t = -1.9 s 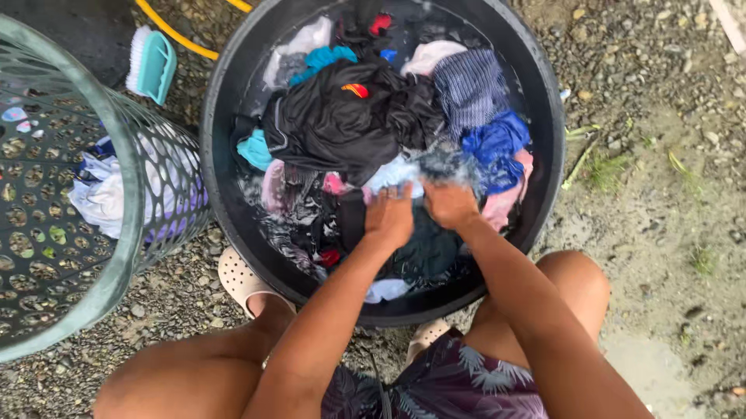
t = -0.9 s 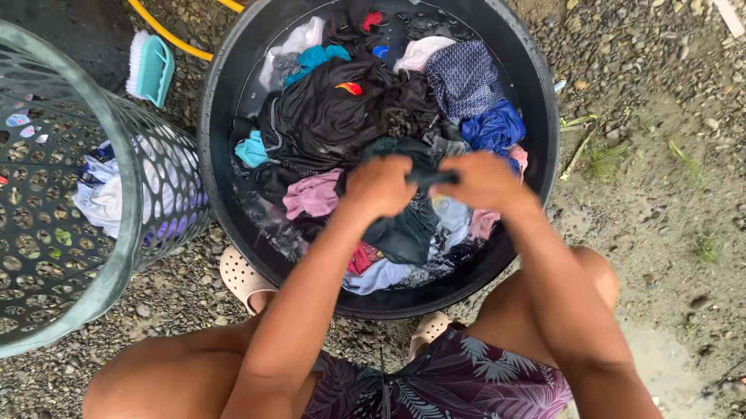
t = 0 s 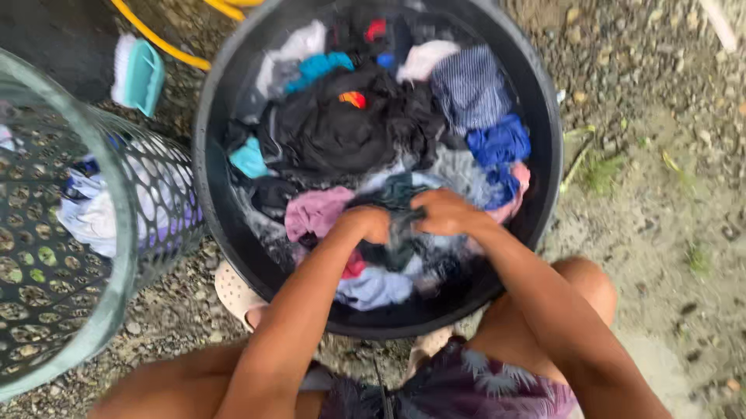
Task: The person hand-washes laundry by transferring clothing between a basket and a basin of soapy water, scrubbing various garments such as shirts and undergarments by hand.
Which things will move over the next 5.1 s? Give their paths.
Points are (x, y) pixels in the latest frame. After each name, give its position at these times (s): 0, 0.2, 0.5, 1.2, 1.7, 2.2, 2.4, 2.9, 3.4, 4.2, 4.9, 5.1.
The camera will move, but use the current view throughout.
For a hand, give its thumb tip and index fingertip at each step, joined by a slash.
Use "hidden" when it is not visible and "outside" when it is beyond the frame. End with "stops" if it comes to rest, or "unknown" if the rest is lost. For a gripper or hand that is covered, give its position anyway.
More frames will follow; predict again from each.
dark green garment: (399, 219) (423, 214) (404, 226) (435, 187) (445, 131) (438, 157) (440, 170) (436, 171) (441, 228) outside hidden hidden
light blue shirt with blue collar and black trim: (454, 263) (454, 263) (454, 263) (454, 263) (454, 263) (454, 263) (454, 263) (454, 263) (454, 263) (413, 234) (391, 218) (404, 224)
left hand: (383, 239)/(381, 234) (406, 220)/(398, 189) (390, 221)/(387, 201) (464, 158)/(445, 150) (384, 66)/(391, 86) (386, 127)/(416, 127) (407, 132)/(434, 142) (435, 144)/(422, 139) (461, 260)/(465, 245) outside (345, 249)/(346, 235) (374, 212)/(384, 186)
right hand: (420, 228)/(421, 210) (434, 199)/(439, 173) (411, 240)/(408, 193) (436, 219)/(440, 157) (461, 159)/(506, 84) (504, 157)/(473, 119) (494, 136)/(451, 130) (455, 131)/(424, 137) (426, 199)/(411, 197) outside (418, 245)/(405, 235) (415, 226)/(405, 213)

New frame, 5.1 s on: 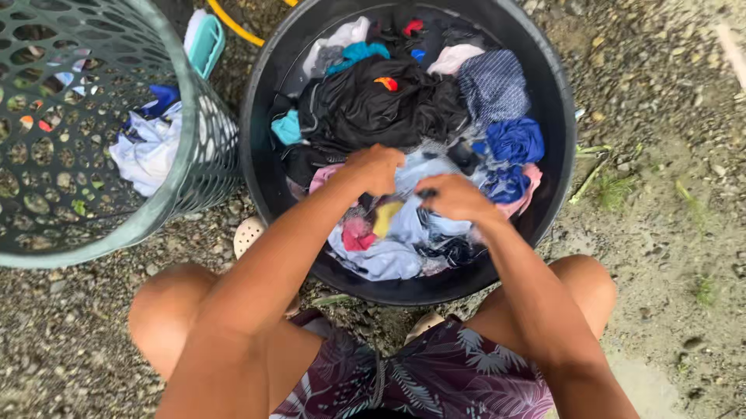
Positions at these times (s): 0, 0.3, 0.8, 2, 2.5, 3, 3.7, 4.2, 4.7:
light blue shirt with blue collar and black trim: (417, 192) (457, 166) (445, 166) (499, 48) (449, 142) (446, 149) (493, 175) (441, 160) (83, 116)
small yellow cloth: (386, 218) (405, 182) (450, 97) (451, 116) stops
left hand: (389, 186)/(401, 164) (417, 197)/(439, 138) (407, 140)/(413, 127) unknown
right hand: (425, 205)/(417, 192) (495, 126)/(499, 108) (476, 151)/(470, 138) (498, 127)/(530, 77) (466, 138)/(489, 96) (466, 125)/(484, 118) (500, 159)/(508, 157) (436, 125)/(421, 131) outside

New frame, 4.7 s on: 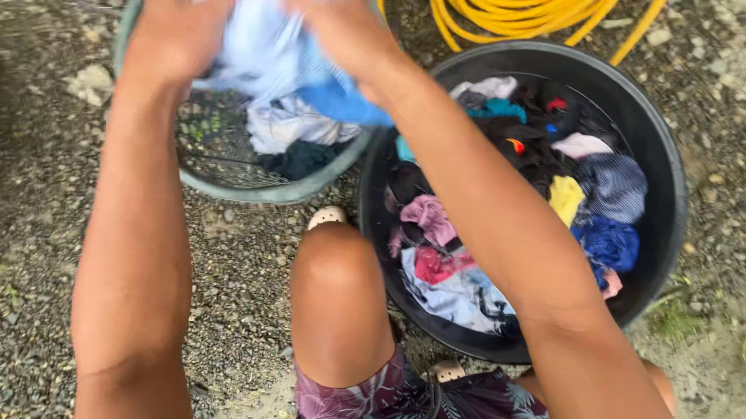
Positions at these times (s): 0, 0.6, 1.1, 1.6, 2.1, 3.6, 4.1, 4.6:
light blue shirt with blue collar and black trim: (280, 58) (283, 114) stops
light blue shirt with blue collar and black trim: hidden (503, 248) (540, 226) (703, 196) (500, 240) (584, 208) (598, 252) (518, 329)
black garment with red-orange logo: (525, 151) (493, 150) (512, 153) stops
left hand: outside (545, 180)/(552, 154) (487, 217)/(498, 207) (577, 169)/(580, 161) (516, 235)/(509, 231) (566, 171)/(594, 183) (654, 289)/(629, 265) (529, 339)/(526, 333)
right hand: outside (494, 277)/(509, 259) (587, 222)/(604, 216) outside (536, 274)/(532, 233) (695, 234)/(697, 203) (582, 235)/(573, 236) (484, 266)/(485, 262)

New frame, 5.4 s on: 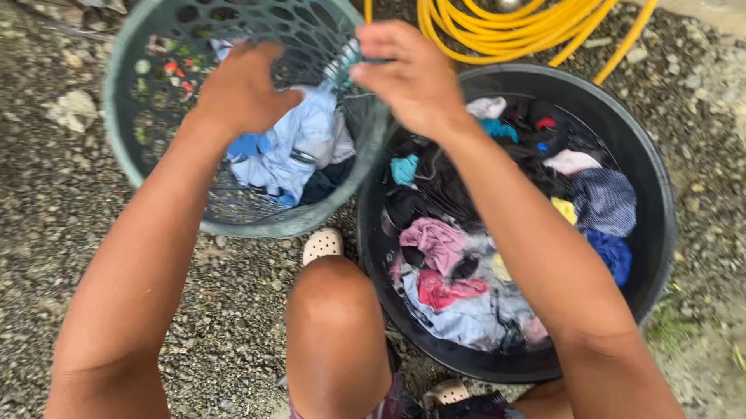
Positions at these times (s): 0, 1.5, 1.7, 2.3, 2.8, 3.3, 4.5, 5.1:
pale blue garment with navy trim: hidden hidden hidden hidden (574, 255) (538, 234) (520, 240) (635, 188)
white garment: hidden hidden hidden (592, 216) (576, 199) (536, 205) stops
small light pink garment: hidden (489, 199) (489, 199) (610, 174) (563, 139) (549, 177) stops
black sock: hidden (455, 265) (455, 265) (497, 255) (665, 225) (576, 222) (576, 222) hidden
left hand: (297, 99)/(273, 52) (458, 223)/(463, 204) (454, 228)/(463, 208) (600, 192)/(611, 185) (550, 153)/(551, 137) (482, 253)/(487, 238) (485, 249)/(494, 244) (648, 126)/(676, 114)
right hand: (362, 75)/(372, 35) (503, 259)/(500, 226) (492, 260)/(496, 237) (531, 253)/(546, 225) (673, 239)/(707, 220) (482, 277)/(490, 257) (508, 276)/(510, 254) (614, 246)/(653, 211)

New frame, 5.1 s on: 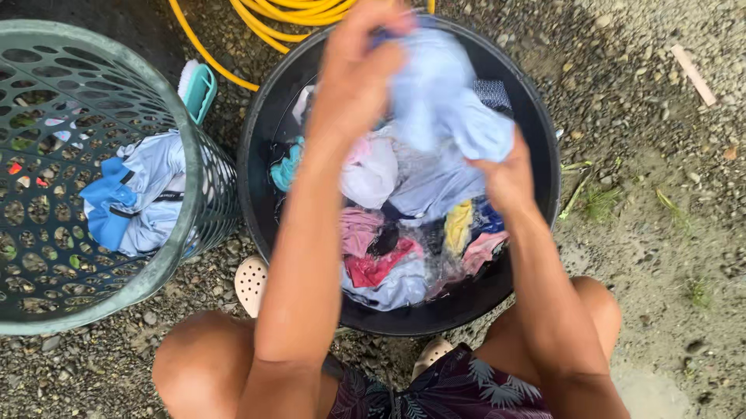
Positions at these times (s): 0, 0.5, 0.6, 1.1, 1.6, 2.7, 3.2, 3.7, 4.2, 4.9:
pale blue garment with navy trim: (443, 111) (470, 145) (458, 152) (420, 179) (447, 177) (110, 160) (144, 197) stops
white garment: (369, 172) (369, 172) (369, 172) (369, 172) (369, 172) (369, 172) (385, 162) (405, 183) (536, 103) (380, 217)
small light pink garment: (358, 149) (358, 149) (358, 149) (358, 149) (358, 149) hidden (325, 138) (363, 176) stops
left hand: (393, 57)/(405, 38) (411, 131)/(433, 131) (418, 126)/(434, 128) (383, 147)/(416, 158) (456, 175)/(450, 158) (6, 162)/outside (342, 172)/(338, 157) (364, 208)/(369, 186) (387, 124)/(393, 127) (366, 230)/(350, 196)
right hand: (467, 166)/(482, 121) (526, 134)/(521, 87) (516, 131)/(493, 106) (440, 162)/(440, 150) (448, 142)/(425, 148) (66, 132)/(82, 91) (376, 223)/(379, 203) (433, 165)/(425, 168) (547, 99)/(535, 95) (404, 232)/(394, 206)

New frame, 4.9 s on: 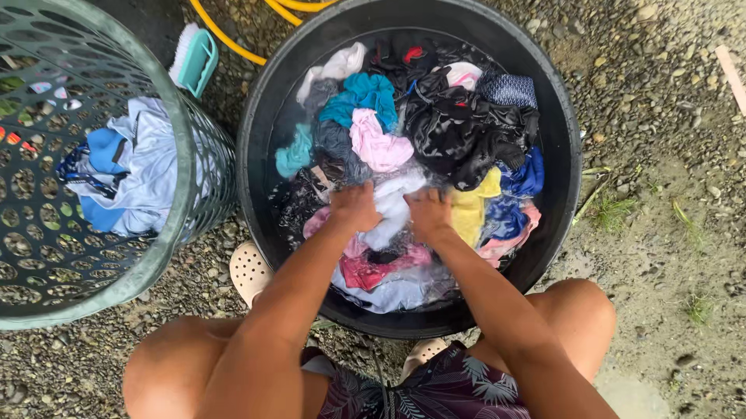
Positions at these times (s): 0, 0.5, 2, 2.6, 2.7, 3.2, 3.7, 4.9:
white garment: (393, 207) (412, 195) (422, 248) (191, 157) (164, 209) (155, 227) stops
left hand: (377, 219)/(365, 182) (442, 150)/(434, 152) (459, 307)/(462, 294) (55, 139)/(67, 109) (64, 198)/(85, 190) (238, 289)/(227, 265) (358, 301)/(353, 283) (377, 277)/(362, 270)
right hand: (415, 225)/(408, 198) (429, 216)/(426, 192) (413, 229)/(414, 233) (197, 121)/(180, 89) (166, 174)/(133, 140) (376, 247)/(376, 238) (410, 285)/(406, 272) (389, 241)/(392, 231)

